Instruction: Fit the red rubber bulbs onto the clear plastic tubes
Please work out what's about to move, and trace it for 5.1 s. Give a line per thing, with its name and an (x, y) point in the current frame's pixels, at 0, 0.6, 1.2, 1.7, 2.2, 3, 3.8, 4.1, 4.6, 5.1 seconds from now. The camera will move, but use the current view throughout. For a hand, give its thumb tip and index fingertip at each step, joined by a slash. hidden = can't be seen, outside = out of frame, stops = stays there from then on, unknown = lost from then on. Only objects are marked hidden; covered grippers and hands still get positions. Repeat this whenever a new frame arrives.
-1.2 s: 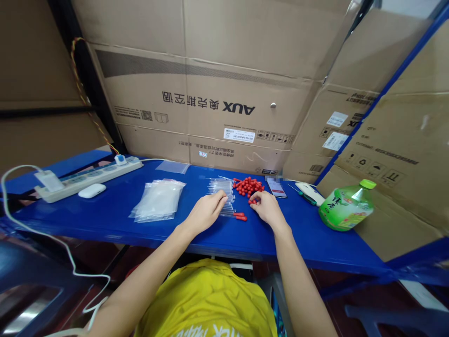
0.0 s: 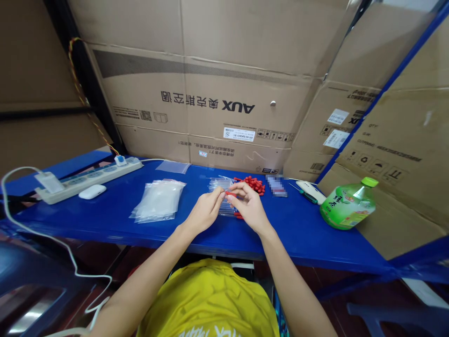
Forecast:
red rubber bulb: (230, 194) (232, 192) (232, 196) (235, 197) (237, 195) (237, 200) (235, 197) (233, 196) (243, 220) (242, 219)
clear plastic tube: (223, 193) (226, 193) (225, 196) (227, 197) (226, 195) (227, 199) (225, 197) (225, 196) (231, 218) (230, 217)
left hand: (225, 195)/(224, 202) (226, 196)/(226, 203) (228, 199)/(228, 205) (229, 200)/(230, 203) (228, 194)/(227, 198) (230, 198)/(227, 203) (231, 197)/(227, 202) (229, 196)/(224, 204) (228, 210)/(228, 212) (227, 211)/(227, 212)
right hand: (227, 197)/(231, 192) (230, 194)/(234, 194) (231, 198)/(232, 196) (234, 200)/(233, 196) (239, 198)/(239, 194) (238, 202)/(239, 200) (236, 198)/(238, 198) (235, 196)/(236, 197) (241, 225)/(246, 222) (240, 223)/(241, 217)

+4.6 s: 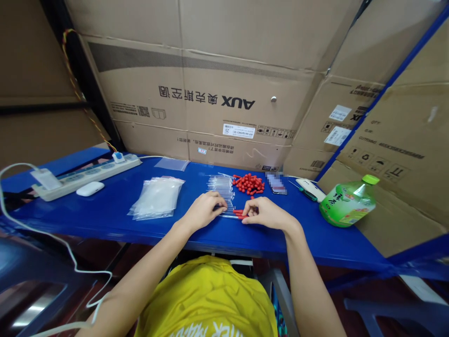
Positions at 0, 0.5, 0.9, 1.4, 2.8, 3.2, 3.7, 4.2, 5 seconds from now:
clear plastic tube: (229, 215) (229, 215) (225, 210) stops
red rubber bulb: hidden hidden hidden (251, 192) (234, 190) stops
left hand: (227, 208)/(227, 209) (226, 209)/(226, 210) (224, 197)/(224, 203) (225, 195)/(227, 199) (225, 192)/(225, 197) (225, 193)/(226, 198) (227, 195)/(227, 201) (227, 197)/(228, 200) (228, 193)/(229, 196)
right hand: (240, 223)/(245, 219) (239, 220)/(240, 214) (233, 215)/(236, 211) (248, 197)/(248, 191) (231, 193)/(235, 191) (232, 192)/(237, 191) (232, 193)/(237, 192) (231, 194)/(235, 194) (234, 193)/(235, 189)

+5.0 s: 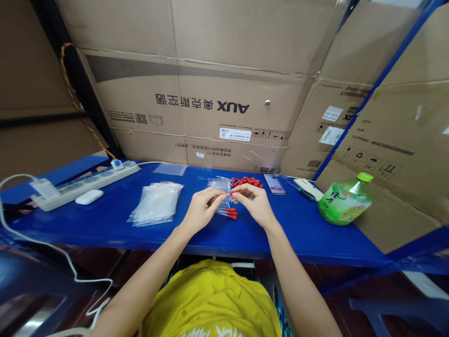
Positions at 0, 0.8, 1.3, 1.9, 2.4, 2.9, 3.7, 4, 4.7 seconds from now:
clear plastic tube: (224, 195) (223, 198) (216, 189) (214, 191) (215, 193) stops
left hand: (225, 196)/(227, 199) (226, 200)/(230, 203) (201, 175)/(216, 186) (196, 174)/(209, 188) (199, 176)/(205, 193) stops

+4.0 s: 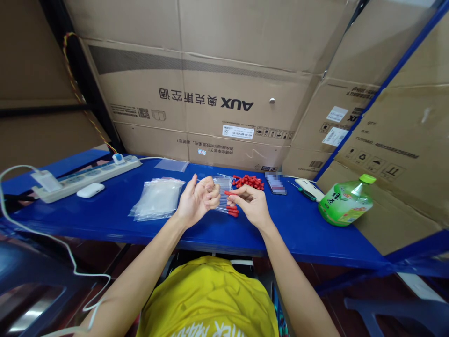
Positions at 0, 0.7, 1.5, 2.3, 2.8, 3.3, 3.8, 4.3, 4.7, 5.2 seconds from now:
red rubber bulb: (229, 193) (229, 193) (227, 193) (229, 188) (233, 195) (233, 211) stops
clear plastic tube: (216, 191) (216, 192) (214, 189) (216, 187) (220, 192) (222, 208) (222, 206) (220, 210) stops
left hand: (202, 172)/(206, 191) (203, 173)/(207, 191) (203, 174)/(209, 192) (209, 176)/(209, 190) (214, 182)/(216, 184) (222, 202)/(223, 204) (220, 205)/(225, 205) (221, 203)/(222, 204) (219, 201)/(220, 204) (220, 205)/(223, 207)
right hand: (228, 198)/(231, 196) (229, 197)/(231, 196) (228, 197)/(229, 196) (231, 194)/(229, 195) (230, 200)/(231, 198) (225, 217)/(229, 213) (230, 204)/(229, 208) (234, 205)/(229, 206) (231, 204)/(229, 208) (235, 202)/(230, 205)

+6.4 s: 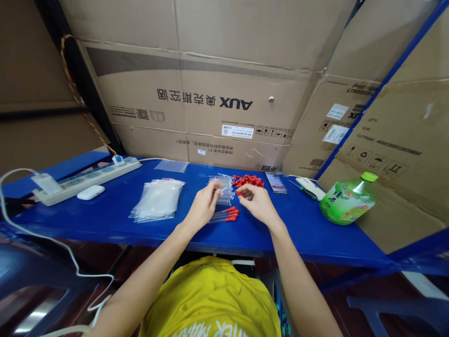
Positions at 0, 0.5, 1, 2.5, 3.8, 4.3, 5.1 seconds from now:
red rubber bulb: (240, 194) (232, 189) (232, 190) (232, 192) (234, 190) (233, 195) (234, 190)
left hand: (219, 190)/(223, 188) (225, 192)/(226, 195) (226, 196)/(227, 201) (226, 194)/(231, 201) (225, 189)/(221, 196) (226, 193)/(221, 200) (223, 187)/(221, 192)
right hand: (239, 198)/(236, 194) (229, 193)/(228, 190) (229, 194)/(227, 192) (232, 193)/(231, 190) (234, 193)/(233, 189) (233, 196)/(232, 194) (231, 196)/(232, 188)

